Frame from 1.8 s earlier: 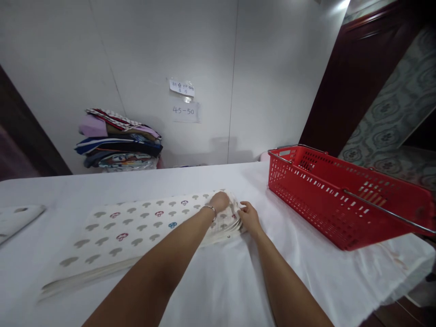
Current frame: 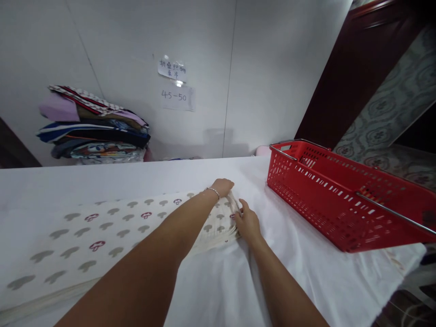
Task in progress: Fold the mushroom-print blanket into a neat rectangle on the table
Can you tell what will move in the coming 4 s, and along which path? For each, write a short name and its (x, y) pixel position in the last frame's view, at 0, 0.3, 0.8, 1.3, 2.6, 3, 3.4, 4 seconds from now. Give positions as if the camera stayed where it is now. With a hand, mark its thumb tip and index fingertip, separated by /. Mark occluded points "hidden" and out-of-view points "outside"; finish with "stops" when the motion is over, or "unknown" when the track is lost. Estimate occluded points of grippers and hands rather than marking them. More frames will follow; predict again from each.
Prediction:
mushroom-print blanket: (146, 229) (146, 229) (145, 230) (150, 229) (161, 229) (159, 229) (158, 226) (150, 231)
left hand: (226, 191)/(230, 191) (229, 183)/(229, 182) (220, 198)/(218, 188) (198, 221)/(197, 204) unknown
right hand: (238, 213)/(239, 200) (239, 213)/(239, 201) (239, 215)/(236, 206) (238, 215)/(236, 207) (179, 212)/(185, 198) (196, 205)/(200, 194) (207, 207)/(210, 196) (225, 234)/(222, 219)

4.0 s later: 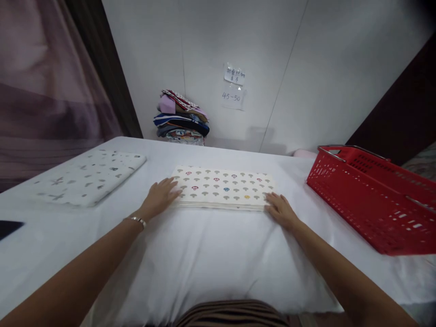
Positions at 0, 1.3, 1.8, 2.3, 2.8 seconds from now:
mushroom-print blanket: (219, 187) (220, 196) stops
left hand: (180, 192)/(179, 183) (163, 218)/(179, 208) (207, 217)/(223, 209) (217, 216)/(228, 209) (213, 221)/(222, 213)
right hand: (268, 204)/(265, 195) (280, 216)/(270, 210) (245, 216)/(235, 207) (239, 218)/(232, 213) (227, 223)/(222, 208)

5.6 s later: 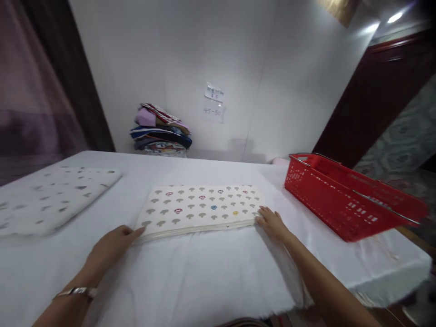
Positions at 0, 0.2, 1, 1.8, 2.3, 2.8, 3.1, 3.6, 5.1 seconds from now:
mushroom-print blanket: (204, 207) (205, 207) (206, 208) (206, 212) (207, 211) (196, 202) (200, 200) (197, 202) (196, 198)
right hand: (256, 217)/(255, 208) (242, 209)/(243, 199) (206, 197)/(210, 189) (200, 202)/(200, 195) (207, 192)/(211, 187) (203, 189)/(203, 185) (215, 216)/(211, 211) (236, 216)/(233, 212) (236, 216)/(230, 217)

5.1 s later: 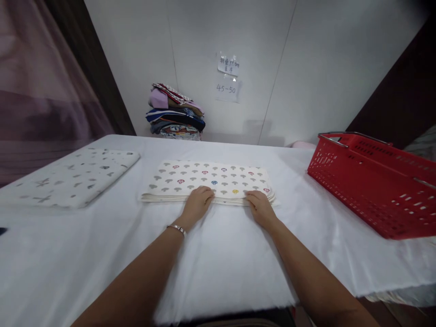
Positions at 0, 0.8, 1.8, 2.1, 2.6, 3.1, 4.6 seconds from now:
left hand: (213, 196)/(215, 198) (214, 198)/(218, 199) (217, 198)/(218, 200) (224, 199)/(224, 200) stops

